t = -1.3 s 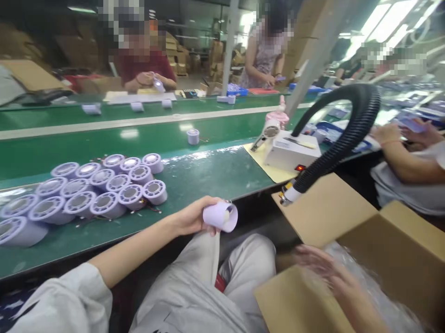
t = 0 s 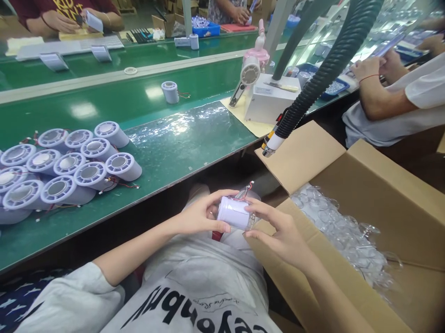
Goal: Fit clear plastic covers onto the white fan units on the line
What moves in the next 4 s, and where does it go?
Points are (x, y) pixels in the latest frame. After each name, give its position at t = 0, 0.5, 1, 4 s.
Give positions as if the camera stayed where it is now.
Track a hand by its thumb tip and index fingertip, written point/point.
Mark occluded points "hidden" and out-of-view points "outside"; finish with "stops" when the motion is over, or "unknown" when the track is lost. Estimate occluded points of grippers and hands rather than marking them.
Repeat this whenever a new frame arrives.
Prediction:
white cylindrical fan unit: (234, 213) (234, 218) (233, 223) hidden
clear plastic cover: (247, 216) (247, 221) (245, 227) hidden
left hand: (232, 232)/(238, 194) (230, 242)/(242, 197) (229, 217)/(240, 207) (193, 125)/(202, 144)
right hand: (246, 230)/(243, 209) (248, 236)/(246, 211) (246, 240)/(245, 218) (255, 216)/(246, 200)

